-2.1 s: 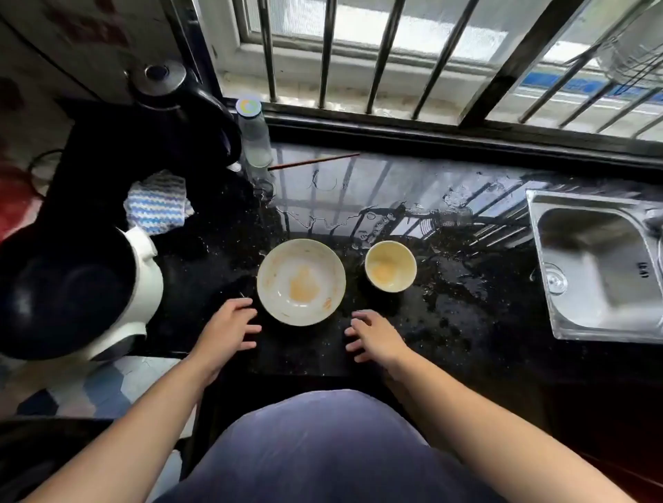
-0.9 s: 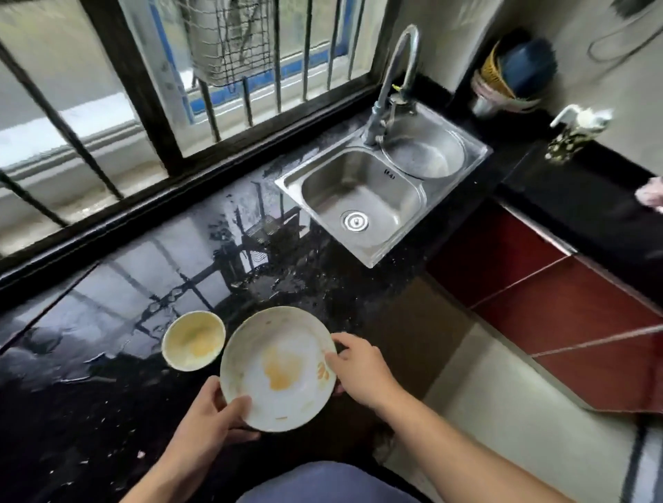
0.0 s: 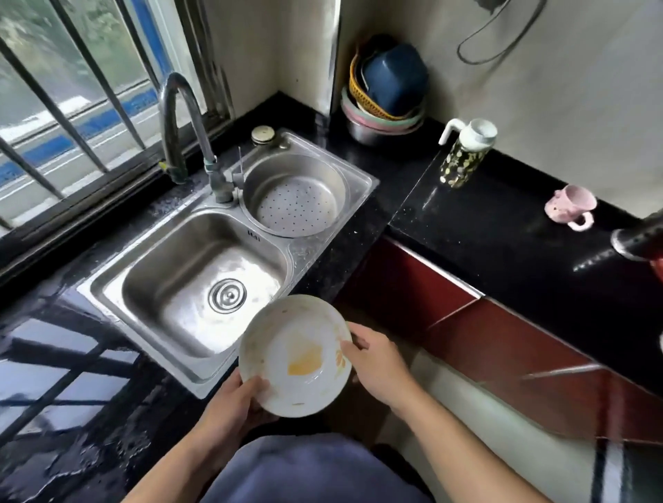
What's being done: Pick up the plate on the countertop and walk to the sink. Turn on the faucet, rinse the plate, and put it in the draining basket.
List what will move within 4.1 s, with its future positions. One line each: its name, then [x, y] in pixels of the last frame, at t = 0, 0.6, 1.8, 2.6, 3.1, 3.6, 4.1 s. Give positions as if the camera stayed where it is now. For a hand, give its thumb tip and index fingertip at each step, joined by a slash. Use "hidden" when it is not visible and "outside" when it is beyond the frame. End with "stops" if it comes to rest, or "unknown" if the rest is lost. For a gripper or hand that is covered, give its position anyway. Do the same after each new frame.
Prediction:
large white plate: [296, 356] [252, 256] [220, 244] [217, 256] [214, 260] [209, 262] [201, 265]
left hand: [264, 385]/[272, 364] [234, 279]/[236, 268] [220, 270]/[213, 267] [223, 282]/[212, 277] [222, 285]/[211, 282] [219, 287]/[211, 286] [212, 287]/[198, 290]
right hand: [343, 340]/[329, 324] [282, 215]/[276, 220] [243, 163]/[246, 175] [242, 256]/[238, 258] [228, 260]/[214, 258] [220, 274]/[207, 279] [232, 265]/[234, 269]

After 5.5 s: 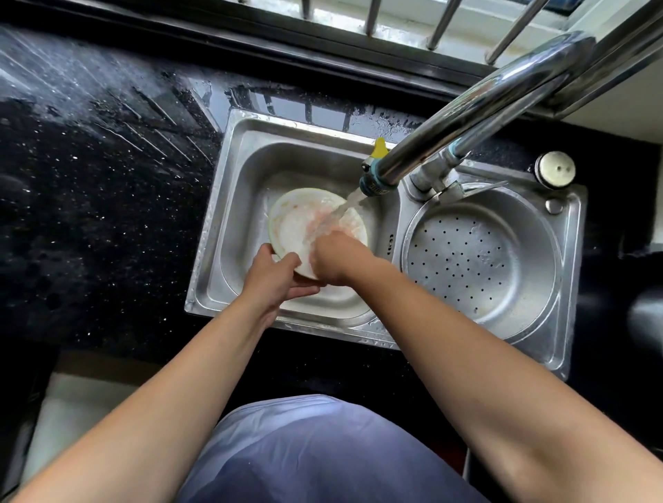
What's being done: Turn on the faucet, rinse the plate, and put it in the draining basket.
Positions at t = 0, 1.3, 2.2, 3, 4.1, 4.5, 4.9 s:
large white plate: [315, 232] [321, 217] [315, 233] [351, 244] [435, 257] [426, 264] [436, 266]
left hand: [295, 264]/[292, 249] [295, 250]/[300, 249] [284, 236]/[295, 232] [342, 252]/[346, 251] [393, 331]/[393, 298] [378, 334]/[383, 301] [335, 336]/[338, 309]
right hand: [320, 257]/[320, 242] [328, 261]/[334, 257] [343, 238]/[330, 242] [439, 219]/[445, 208] [432, 259]/[436, 272] [413, 264]/[412, 266] [403, 269]/[410, 259]

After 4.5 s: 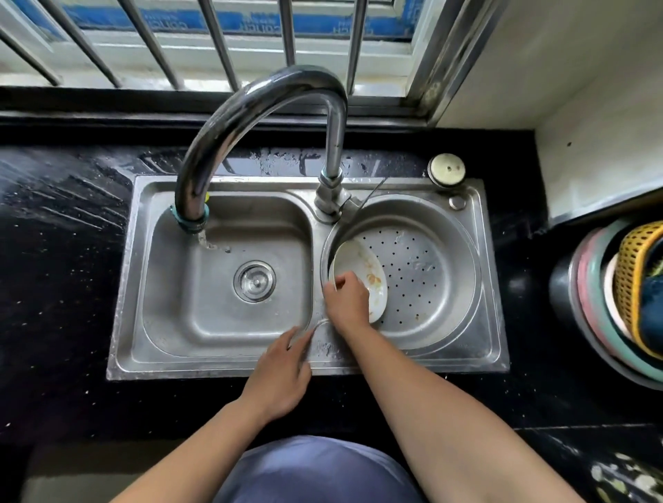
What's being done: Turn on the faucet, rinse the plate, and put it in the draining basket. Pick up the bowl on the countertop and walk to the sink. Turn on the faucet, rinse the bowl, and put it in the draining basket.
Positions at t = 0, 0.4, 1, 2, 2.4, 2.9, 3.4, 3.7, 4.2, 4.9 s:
small yellow bowl: hidden hidden outside outside outside outside outside outside [198, 375] [236, 273]
left hand: [306, 361]/[309, 326] [260, 372]/[263, 343] outside outside outside outside outside [20, 486]/[47, 470] [172, 393]/[201, 375] [225, 300]/[231, 285]
right hand: [331, 283]/[332, 285] [308, 290]/[315, 279] outside outside outside outside outside outside [233, 403]/[229, 398] [361, 204]/[352, 218]

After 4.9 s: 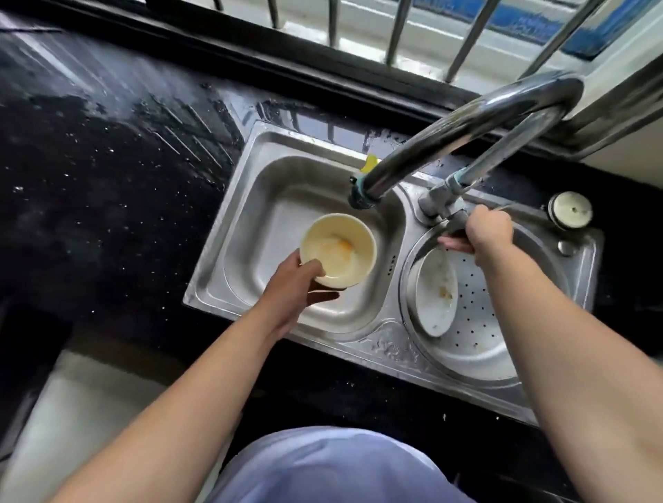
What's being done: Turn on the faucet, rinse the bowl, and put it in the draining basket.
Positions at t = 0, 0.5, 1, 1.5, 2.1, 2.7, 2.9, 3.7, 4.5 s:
small yellow bowl: [338, 250] [337, 237] [334, 239] [320, 245] [320, 245] [314, 246] [316, 245] [319, 245] [326, 273]
left hand: [321, 273]/[326, 260] [321, 259]/[329, 245] [317, 258]/[324, 246] [305, 264]/[312, 253] [304, 260]/[310, 254] [289, 233]/[307, 251] [298, 246]/[314, 258] [305, 216]/[318, 233] [336, 253]/[330, 255]
right hand: [470, 220]/[455, 230] [468, 219]/[446, 230] [372, 248]/[359, 237] [356, 254]/[354, 245] [345, 251]/[344, 246] [337, 252]/[332, 249] [337, 249]/[338, 244] [355, 255]/[340, 274] [467, 238]/[477, 221]

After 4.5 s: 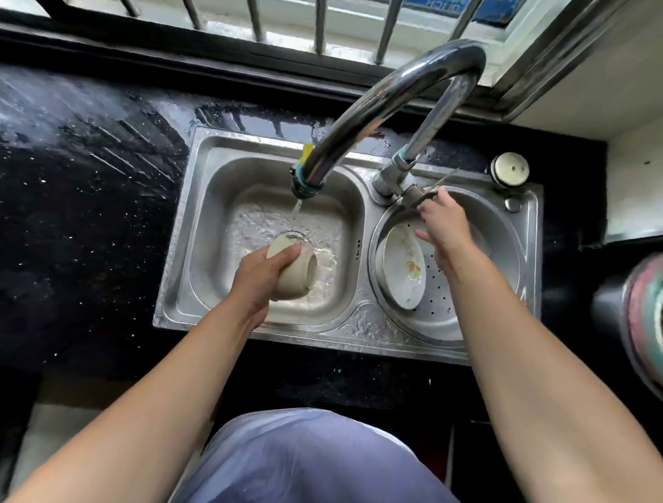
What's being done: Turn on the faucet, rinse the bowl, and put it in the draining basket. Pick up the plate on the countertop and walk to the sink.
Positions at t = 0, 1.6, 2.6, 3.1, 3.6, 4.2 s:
small yellow bowl: [292, 267] [431, 216] [432, 221] stops
left hand: [299, 246]/[295, 249] [361, 355]/[372, 320] [298, 486]/[301, 495] outside outside outside
right hand: [422, 210]/[429, 193] [434, 204]/[434, 214] outside outside outside outside

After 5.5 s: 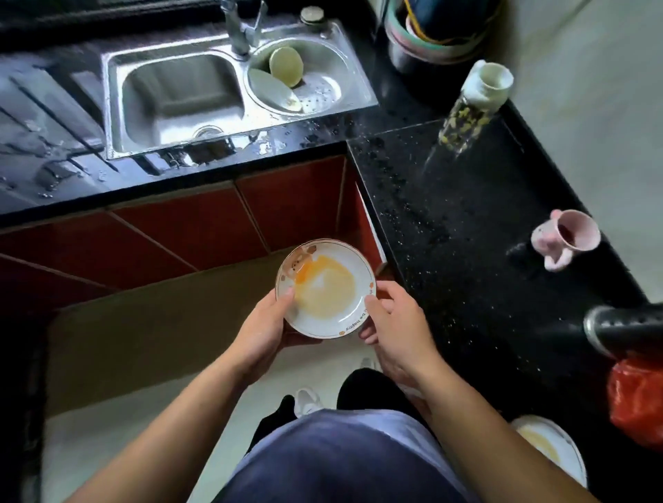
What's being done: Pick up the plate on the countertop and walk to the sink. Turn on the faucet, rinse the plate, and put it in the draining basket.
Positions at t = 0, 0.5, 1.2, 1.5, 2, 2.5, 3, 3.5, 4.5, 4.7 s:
small plate with bear print: [325, 288] [226, 151] [176, 63] [180, 58] [185, 62] [183, 68] [186, 81] [185, 85] [175, 86] [162, 74]
left hand: [295, 285]/[312, 281] [198, 155]/[213, 152] [152, 64]/[163, 58] [157, 59]/[167, 55] [164, 66]/[172, 62] [164, 77]/[174, 70] [165, 86]/[175, 85] [167, 88]/[179, 90] [153, 80]/[168, 88] [139, 72]/[161, 77]
right hand: [368, 297]/[363, 291] [261, 142]/[255, 135] [242, 2]/[248, 16] [258, 15]/[262, 32] [229, 29]/[234, 33] [182, 71]/[180, 79] [185, 69]/[196, 78] [176, 73]/[186, 78] [178, 97]/[166, 88] [171, 80]/[174, 88]

